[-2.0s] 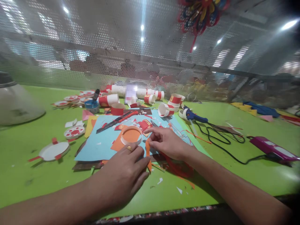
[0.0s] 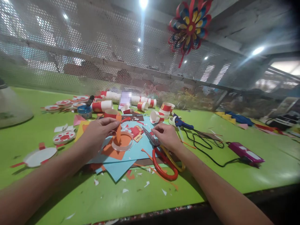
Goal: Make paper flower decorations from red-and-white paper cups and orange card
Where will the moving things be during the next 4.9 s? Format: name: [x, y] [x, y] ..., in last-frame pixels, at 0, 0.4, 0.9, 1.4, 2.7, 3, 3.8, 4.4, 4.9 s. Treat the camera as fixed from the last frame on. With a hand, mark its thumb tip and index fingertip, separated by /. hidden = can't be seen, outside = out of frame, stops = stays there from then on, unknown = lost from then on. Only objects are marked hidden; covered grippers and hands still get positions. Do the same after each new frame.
orange card petal strip: [119, 129] [119, 128] [118, 127] [119, 130] hidden hidden [124, 133] [124, 132] [121, 133]
red and yellow printed cup scrap: [137, 133] [137, 133] [137, 133] hidden [135, 137] [135, 135] [126, 131] [128, 135] [132, 129]
left hand: [123, 122]/[121, 124] [122, 123]/[122, 124] [124, 125]/[122, 128] [122, 125]/[122, 128] [125, 130]/[124, 136] [126, 130]/[125, 136] [128, 130]/[130, 130] [132, 131]/[128, 132] [130, 128]/[126, 130]
right hand: [153, 130]/[153, 134] [158, 125]/[157, 128] [141, 130]/[142, 131] [134, 130]/[135, 127] [144, 135]/[139, 136] [143, 134]/[139, 134] [147, 138]/[135, 132] [139, 132]/[138, 136] [137, 134]/[142, 139]

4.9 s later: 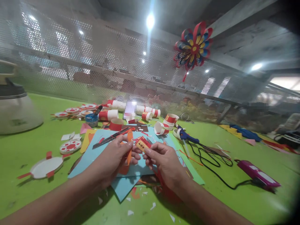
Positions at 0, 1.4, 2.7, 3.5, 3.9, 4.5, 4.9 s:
orange card petal strip: [129, 146] [126, 132] [117, 131] [130, 141] [136, 147] stops
small white paper rectangle: [71, 136] hidden [128, 135] [138, 143] [144, 148] stops
left hand: [138, 141]/[134, 143] [123, 141]/[130, 146] [125, 127]/[125, 133] [138, 143]/[136, 144] [145, 148]/[145, 149] [142, 146]/[141, 150] [143, 147]/[141, 150]
right hand: [146, 149]/[150, 154] [110, 121]/[113, 127] [138, 131]/[137, 131] [136, 152]/[131, 143] [147, 144]/[146, 149] [146, 148]/[149, 152] [145, 151]/[148, 154]

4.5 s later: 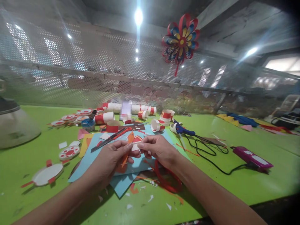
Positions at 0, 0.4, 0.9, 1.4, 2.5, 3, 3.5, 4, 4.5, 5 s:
orange card petal strip: [128, 148] [129, 147] [128, 146] [128, 145] [128, 142] [136, 148] [137, 156] [140, 161] [126, 139] [129, 144]
small white paper rectangle: [136, 147] [136, 148] [137, 147] [137, 146] [134, 145] [144, 153] [148, 157] [148, 170] [134, 141] [138, 144]
blue hot glue gun: [183, 130] [183, 130] [183, 130] [183, 130] [189, 122] [165, 134] [155, 138] [166, 128] [163, 135] [154, 149]
white paper cup ring: [174, 128] [174, 128] [174, 128] [174, 128] [179, 122] [157, 136] [155, 127] [157, 182] [146, 197] [146, 197]
left hand: [135, 145]/[135, 148] [135, 146]/[135, 149] [135, 146]/[131, 148] [135, 145]/[133, 147] [134, 144]/[132, 148] [140, 151]/[138, 156] [145, 155]/[144, 161] [147, 167]/[146, 173] [130, 141]/[132, 143] [135, 144]/[135, 148]
right hand: [138, 146]/[142, 150] [137, 149]/[142, 152] [154, 128]/[154, 134] [188, 123]/[189, 121] [190, 124]/[187, 120] [168, 134]/[164, 126] [162, 137]/[158, 131] [163, 135]/[161, 134] [161, 142]/[159, 138] [157, 149]/[151, 141]

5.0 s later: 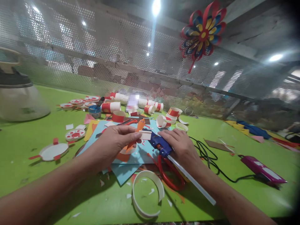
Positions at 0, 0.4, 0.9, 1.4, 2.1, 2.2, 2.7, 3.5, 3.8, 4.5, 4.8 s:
orange card petal strip: [136, 133] [143, 149] [136, 139] [132, 132] [133, 136] stops
small white paper rectangle: [145, 135] [150, 158] [144, 140] [140, 134] [141, 136] [141, 136] [142, 136] [142, 136] [141, 137] [141, 137] [140, 134]
blue hot glue gun: [160, 143] [175, 127] [184, 125] [180, 131] [174, 139] [174, 139] [174, 141] [174, 142] [174, 141] [173, 144] [189, 124]
left hand: [143, 134]/[142, 139] [147, 153]/[146, 159] [142, 139]/[138, 143] [140, 132]/[137, 136] [140, 135]/[136, 140] [140, 135]/[136, 139] [140, 135]/[136, 139] [140, 136]/[136, 139] [139, 137]/[137, 140] [139, 136]/[136, 141] [138, 134]/[135, 139]
right hand: [163, 143]/[158, 135] [171, 133]/[170, 132] [179, 132]/[175, 138] unknown

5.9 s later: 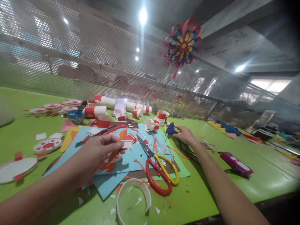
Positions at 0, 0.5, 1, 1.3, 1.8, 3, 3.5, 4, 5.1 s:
orange card petal strip: [118, 145] [123, 146] [128, 154] [129, 155] [139, 163] [135, 163] [134, 164] [134, 161] [132, 147]
small white paper rectangle: [127, 144] [130, 150] [135, 158] [136, 161] [133, 155] [135, 161] [135, 162] [135, 159] [128, 147]
left hand: [128, 144]/[123, 148] [132, 148]/[126, 153] [135, 155]/[131, 162] [137, 160]/[134, 165] [133, 153]/[129, 156] [136, 158]/[131, 161] [136, 161]/[131, 163] [135, 157]/[130, 159] [130, 147]/[127, 150]
right hand: [174, 131]/[174, 128] [158, 130]/[156, 131] [133, 150]/[137, 150] [134, 148]/[136, 149] [148, 147]/[148, 148] [140, 149]/[143, 150] [139, 150]/[143, 151] [141, 145]/[140, 147] [127, 167]/[135, 171]

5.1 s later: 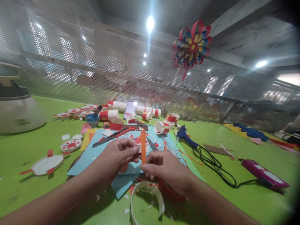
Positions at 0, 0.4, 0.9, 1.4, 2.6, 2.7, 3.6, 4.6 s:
orange card petal strip: [143, 149] [144, 149] [145, 148] [144, 148] [147, 154] [147, 155] [147, 155] [144, 151]
small white paper rectangle: [140, 149] [145, 150] [146, 151] [146, 151] [144, 154] [144, 155] [144, 155] [142, 152]
left hand: [142, 149]/[139, 151] [143, 149]/[140, 153] [143, 149]/[140, 152] [143, 150]/[139, 153] [146, 153]/[142, 156] [146, 153]/[142, 156] [146, 154]/[143, 156] [144, 150]/[140, 153]
right hand: [140, 167]/[147, 172] [142, 162]/[147, 171] [142, 162]/[147, 170] [143, 161]/[148, 171] [143, 153]/[148, 166] [143, 153]/[149, 166] [144, 154]/[148, 166] [145, 154]/[146, 164]

